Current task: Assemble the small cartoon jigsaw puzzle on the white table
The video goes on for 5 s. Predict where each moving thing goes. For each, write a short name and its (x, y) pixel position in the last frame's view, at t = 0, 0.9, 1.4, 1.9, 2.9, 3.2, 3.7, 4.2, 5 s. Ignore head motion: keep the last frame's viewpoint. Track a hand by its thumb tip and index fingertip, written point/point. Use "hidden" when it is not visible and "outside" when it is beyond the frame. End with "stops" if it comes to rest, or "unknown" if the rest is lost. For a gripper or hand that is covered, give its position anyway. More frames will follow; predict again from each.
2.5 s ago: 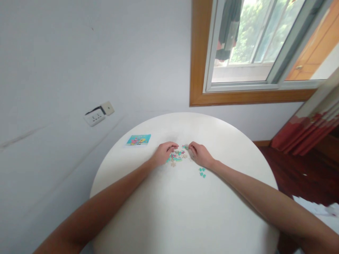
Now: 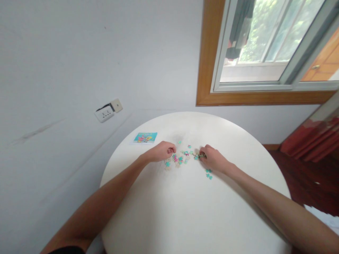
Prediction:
pile of small jigsaw puzzle pieces: (186, 157) (189, 156) (197, 158) (187, 158) (186, 160) (186, 161) (186, 162) (177, 161) (150, 166)
left hand: (170, 154)/(175, 155) (181, 152)/(182, 154) (190, 160)/(196, 160) (178, 145)/(181, 146) (185, 149)/(190, 148) (180, 144)/(184, 144) (177, 145)/(181, 146) (175, 155)/(179, 150) (146, 149)/(153, 147)
right hand: (203, 158)/(200, 156) (202, 149)/(199, 146) (206, 149)/(199, 148) (201, 164)/(195, 156) (191, 155)/(190, 150) (197, 147)/(194, 146) (200, 146)/(195, 148) (178, 157)/(178, 150) (152, 160)/(152, 152)

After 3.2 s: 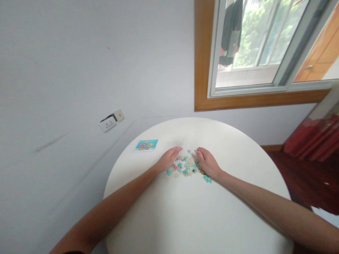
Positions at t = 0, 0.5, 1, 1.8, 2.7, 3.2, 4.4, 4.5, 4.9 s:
pile of small jigsaw puzzle pieces: (186, 167) (187, 167) (178, 167) (152, 173) (141, 169) (145, 170) (141, 166) stops
left hand: (179, 149)/(184, 150) (177, 151)/(182, 152) (176, 161)/(179, 155) (147, 156)/(154, 154) (143, 154)/(149, 157) (140, 156)/(147, 154) (192, 164)/(192, 153) (191, 164)/(192, 154) (171, 158)/(172, 151)
right hand: (197, 152)/(194, 151) (200, 151)/(195, 153) (178, 163)/(178, 156) (154, 166)/(153, 159) (135, 181)/(141, 153) (161, 145)/(157, 142) (197, 162)/(198, 152) stops

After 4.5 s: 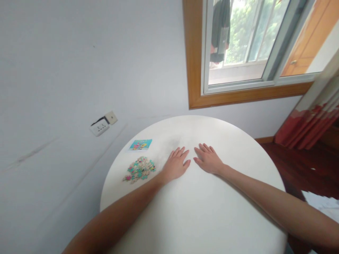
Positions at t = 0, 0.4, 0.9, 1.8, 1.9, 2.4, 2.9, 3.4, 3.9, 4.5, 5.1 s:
pile of small jigsaw puzzle pieces: (140, 169) (140, 169) (147, 170) (183, 177) stops
turquoise cartoon picture card: (140, 145) (140, 145) (140, 145) (142, 144) (141, 146) (141, 145) (155, 144) (195, 141) (220, 144) (219, 143) (224, 143)
left hand: (190, 161)/(189, 151) (169, 157)/(170, 150) (150, 164)/(150, 156) (154, 148)/(151, 139) (143, 153)/(145, 145) (140, 146)/(137, 143) (149, 144)/(147, 139) (183, 144)/(180, 141) (174, 154)/(174, 155) (182, 164)/(182, 162) (183, 164)/(182, 165)
right hand: (195, 159)/(195, 149) (197, 159)/(196, 150) (197, 158)/(196, 151) (200, 150)/(198, 149) (200, 150)/(198, 149) (199, 151)/(196, 150) (199, 152)/(195, 151) (201, 143)/(206, 134) (228, 144)/(229, 135) (223, 139)/(223, 134) (188, 167)/(188, 164)

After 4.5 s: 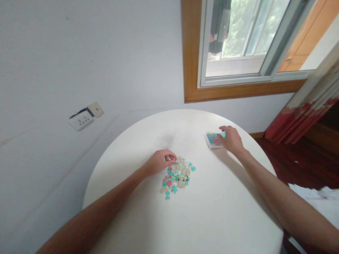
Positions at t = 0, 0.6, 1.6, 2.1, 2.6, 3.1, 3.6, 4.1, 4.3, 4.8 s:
left hand: (176, 162)/(176, 160) (177, 162)/(176, 162) (173, 154)/(174, 155) (165, 159)/(165, 161) (169, 161)/(170, 163) (171, 160)/(174, 160) stops
right hand: (219, 135)/(219, 130) (183, 164)/(183, 161) (186, 156)/(186, 155) (191, 152)/(190, 156) (186, 161)/(184, 161) (188, 152)/(186, 153) (186, 160)/(181, 161) (185, 159)/(183, 158) (184, 155)/(184, 157) (199, 150)/(198, 151)

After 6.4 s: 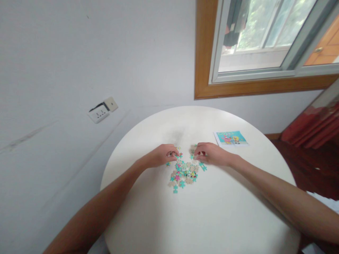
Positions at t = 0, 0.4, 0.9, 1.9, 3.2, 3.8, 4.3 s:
left hand: (177, 159)/(177, 158) (181, 162)/(179, 162) (164, 159)/(163, 160) (179, 166)/(179, 165) (189, 164)/(190, 160) (184, 157)/(192, 161) (183, 157)/(190, 159)
right hand: (199, 158)/(197, 159) (197, 160)/(197, 161) (210, 150)/(210, 151) (195, 170)/(193, 168) (212, 149)/(212, 152) (210, 147)/(209, 148) (196, 160)/(195, 162)

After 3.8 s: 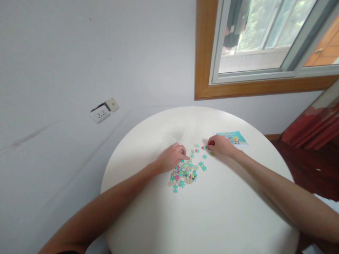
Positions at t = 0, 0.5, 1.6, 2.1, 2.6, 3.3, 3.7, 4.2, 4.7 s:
left hand: (184, 157)/(192, 161) (182, 157)/(189, 159) (172, 164)/(174, 164) (178, 163)/(181, 163) (178, 163)/(180, 162) (178, 165)/(179, 165) (178, 166)/(176, 166) (174, 167)/(174, 167) (165, 147)/(166, 148)
right hand: (210, 147)/(209, 148) (196, 160)/(195, 162) (209, 141)/(208, 143) (209, 141)/(208, 143) (210, 146)/(210, 147) (182, 169)/(180, 168) (183, 168)/(181, 167) (185, 158)/(185, 160) (209, 137)/(207, 139)

